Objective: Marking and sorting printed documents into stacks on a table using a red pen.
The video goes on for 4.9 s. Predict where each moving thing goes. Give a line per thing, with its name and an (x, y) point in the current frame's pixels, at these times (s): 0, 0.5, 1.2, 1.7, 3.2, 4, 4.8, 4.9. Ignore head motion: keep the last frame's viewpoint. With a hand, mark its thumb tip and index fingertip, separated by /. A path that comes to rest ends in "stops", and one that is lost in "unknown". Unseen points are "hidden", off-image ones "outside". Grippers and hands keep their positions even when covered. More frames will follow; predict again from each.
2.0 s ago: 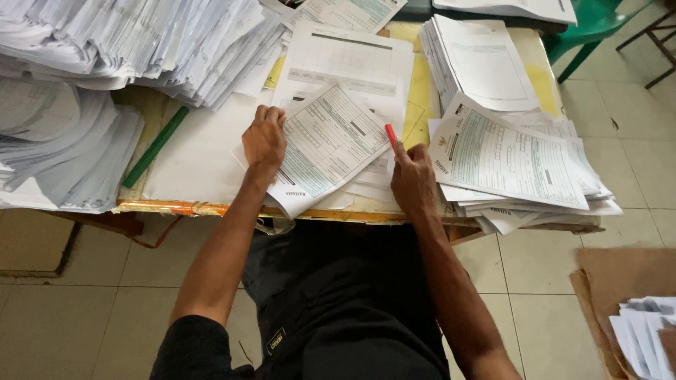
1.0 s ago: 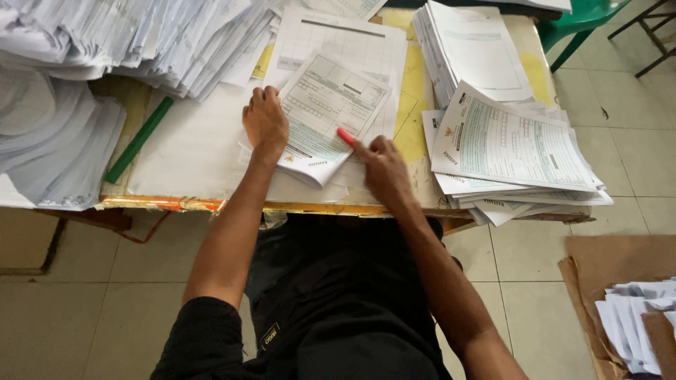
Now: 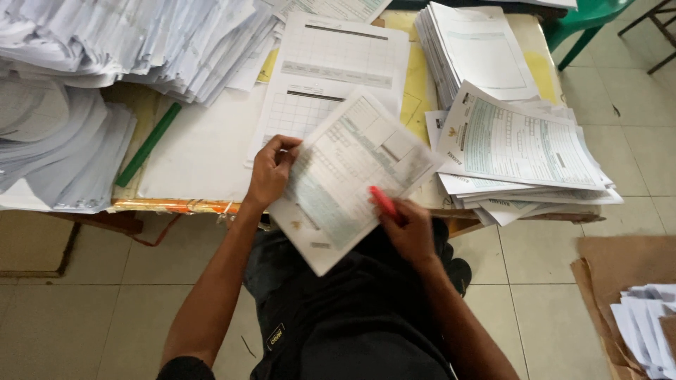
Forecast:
red pen: (384, 203) (522, 180) (383, 175) (472, 197) (323, 193) (323, 190) (295, 190) (303, 184)
printed paper form: (354, 179) (496, 148) (505, 148) stops
printed paper form: (333, 74) (320, 104) (330, 99) (324, 166) (319, 162) (319, 161) (312, 147) (313, 147)
left hand: (296, 149)/(301, 141) (303, 168)/(291, 133) (286, 169)/(285, 166) (286, 194)/(291, 190) (264, 139)/(259, 136) (265, 133)/(265, 134) (257, 131)/(253, 132) (257, 131)/(254, 132)
right hand: (377, 214)/(381, 203) (510, 188)/(522, 174) (389, 182)/(385, 169) (444, 184)/(456, 165) (331, 204)/(323, 173) (330, 203)/(324, 173) (323, 208)/(305, 192) (326, 205)/(314, 192)

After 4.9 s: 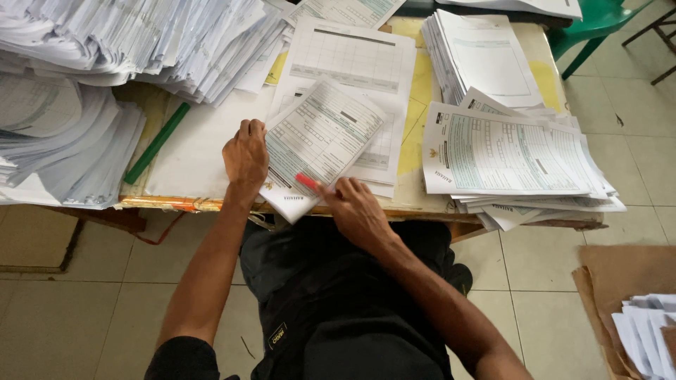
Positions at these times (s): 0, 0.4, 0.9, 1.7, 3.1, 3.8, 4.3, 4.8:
red pen: (308, 183) (367, 133) (355, 139) (380, 201) (421, 179) (414, 155) (425, 170) (425, 150)
printed paper form: (320, 146) (314, 149) (326, 126) (325, 174) (522, 147) stops
printed paper form: (349, 63) (349, 63) (349, 63) (349, 63) (337, 102) (338, 100) (337, 130) (331, 133)
left hand: (263, 130)/(260, 131) (262, 130)/(260, 132) (268, 124)/(266, 113) (261, 168)/(271, 159) (317, 177)/(318, 159) (285, 165)/(286, 159) (281, 171)/(279, 152) (293, 212)/(243, 142)
right hand: (331, 204)/(319, 191) (379, 157)/(372, 141) (370, 161)/(359, 148) (373, 221)/(372, 204) (418, 192)/(419, 183) (402, 163)/(406, 165) (398, 181)/(404, 180) (396, 175)/(402, 177)

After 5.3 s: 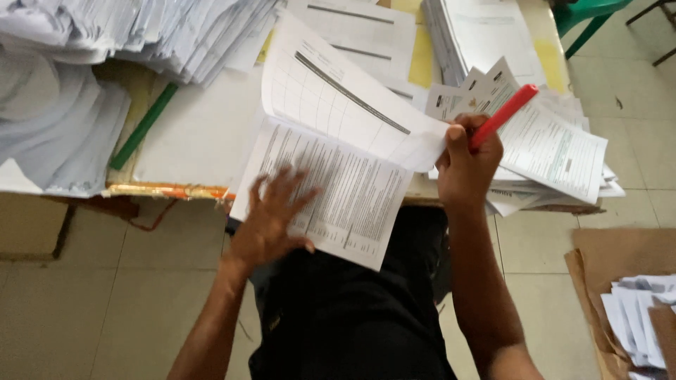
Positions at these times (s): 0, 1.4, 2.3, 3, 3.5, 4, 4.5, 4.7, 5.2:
red pen: (503, 115) (485, 184) (347, 217) (349, 217) (349, 216) (350, 166) (312, 166) (332, 150) (389, 114)
printed paper form: (338, 148) (343, 186) (315, 195) (317, 193) (317, 192) (315, 134) stops
left hand: (317, 255)/(322, 191) (313, 242)/(316, 234) (245, 192)/(237, 183) (285, 155)/(287, 146) (291, 148)/(291, 145) (282, 93)/(280, 91) stops
right hand: (457, 125)/(454, 133) (453, 186)/(457, 173) (345, 220)/(339, 201) (347, 222)/(340, 202) (346, 222)/(341, 203) (353, 183)/(352, 148) (332, 188)/(312, 169) (350, 174)/(330, 154) (394, 137)/(392, 118)

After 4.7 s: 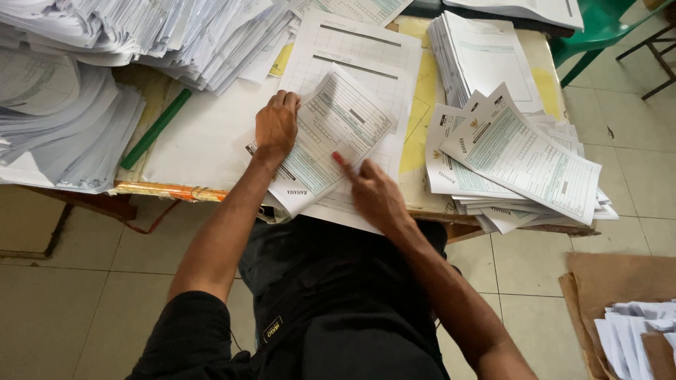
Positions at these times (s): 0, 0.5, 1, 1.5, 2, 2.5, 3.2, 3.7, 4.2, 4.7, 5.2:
red pen: (339, 159) (395, 128) (381, 126) (398, 117) (327, 167) (331, 168) (398, 178) (535, 166) (464, 209) (338, 213) (335, 208)
printed paper form: (325, 137) (324, 142) (335, 128) (331, 126) (331, 129) (331, 127) (367, 133) (495, 139) (481, 147) stops
printed paper form: (375, 95) (375, 95) (375, 95) (375, 95) (375, 95) (375, 95) (375, 95) (345, 132) (357, 166) (336, 165) (327, 171)
left hand: (298, 105)/(296, 103) (295, 102)/(294, 104) (301, 108)/(299, 91) (316, 112)/(309, 101) (323, 118)/(309, 101) (325, 114)/(308, 98) (325, 109)/(326, 101) (305, 223)/(322, 187) (316, 221)/(323, 201) (280, 153)/(266, 139) (272, 143)/(259, 138)
right hand: (356, 183)/(337, 163) (399, 150)/(397, 131) (388, 146)/(381, 131) (397, 140)/(397, 123) (351, 183)/(330, 171) (357, 179)/(337, 172) (383, 193)/(399, 163) (512, 172)/(512, 161) (445, 211)/(440, 214) (343, 213)/(338, 194) (339, 206)/(332, 188)

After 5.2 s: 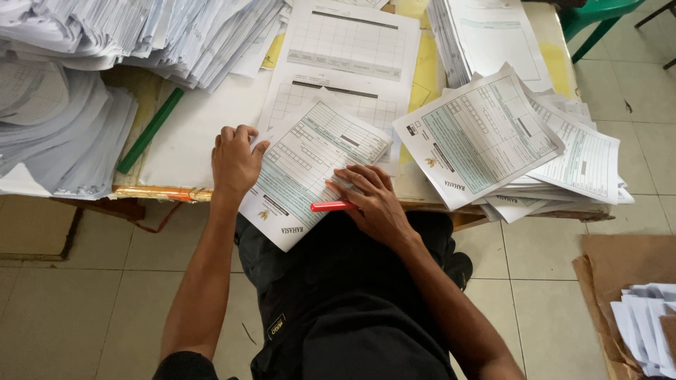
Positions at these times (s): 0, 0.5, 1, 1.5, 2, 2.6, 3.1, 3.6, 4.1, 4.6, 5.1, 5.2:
red pen: (332, 206) (325, 197) (325, 194) (326, 193) (326, 193) (338, 188) (289, 188) (366, 120) (356, 123) (336, 168) (359, 166) (367, 164)
printed paper form: (315, 172) (314, 164) (314, 162) (313, 163) (313, 163) (310, 160) (307, 141) (305, 146) (307, 116) (311, 114) (309, 113) (307, 135)
left hand: (267, 140)/(253, 135) (263, 140)/(257, 137) (260, 137)/(256, 134) (267, 129)/(266, 128) (267, 129)/(265, 129) (267, 128)/(265, 125) (260, 117)/(256, 117) (258, 117)/(255, 118) (258, 104)/(248, 90) (312, 134)/(314, 116) (335, 191)/(336, 152) (339, 214)/(339, 170)
right hand: (336, 203)/(328, 185) (330, 199)/(326, 178) (333, 197)/(324, 176) (330, 198)/(325, 177) (331, 197)/(326, 178) (336, 192)/(331, 168) (315, 204)/(297, 191) (380, 141)/(372, 125) (372, 143)/(364, 129) (362, 178)/(347, 175) (374, 179)/(368, 162) (380, 175)/(373, 160)

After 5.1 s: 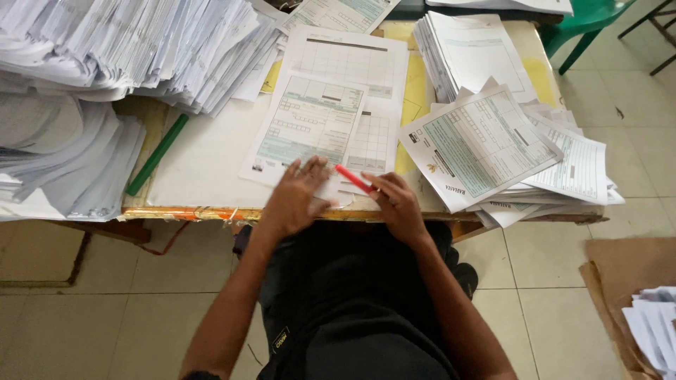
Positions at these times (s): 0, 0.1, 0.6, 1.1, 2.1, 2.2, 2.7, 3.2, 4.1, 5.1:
red pen: (355, 179) (362, 177) (353, 160) (364, 140) (566, 177) (571, 168) (469, 194) (377, 209) (397, 206) (358, 190)
printed paper form: (306, 132) (306, 152) (302, 180) (302, 192) (484, 159) (490, 153) (507, 153) stops
printed paper form: (343, 65) (343, 65) (343, 65) (343, 65) (327, 113) (326, 118) (330, 115) (323, 121) (328, 117) (340, 162)
left hand: (334, 205)/(334, 168) (339, 227)/(337, 184) (314, 242)/(331, 224) (308, 248)/(325, 227) (331, 192)/(318, 159) (329, 202)/(317, 168) (307, 195)/(308, 176) (313, 212)/(308, 181) (271, 182)/(269, 181) (277, 144)/(270, 132)
right hand: (370, 191)/(363, 175) (375, 187)/(368, 173) (367, 186)/(357, 174) (378, 160)/(377, 136) (533, 177)/(542, 152) (540, 170)/(552, 150) (449, 190)/(451, 182) (379, 207)/(375, 193) (396, 181)/(394, 179) (359, 196)/(352, 169)

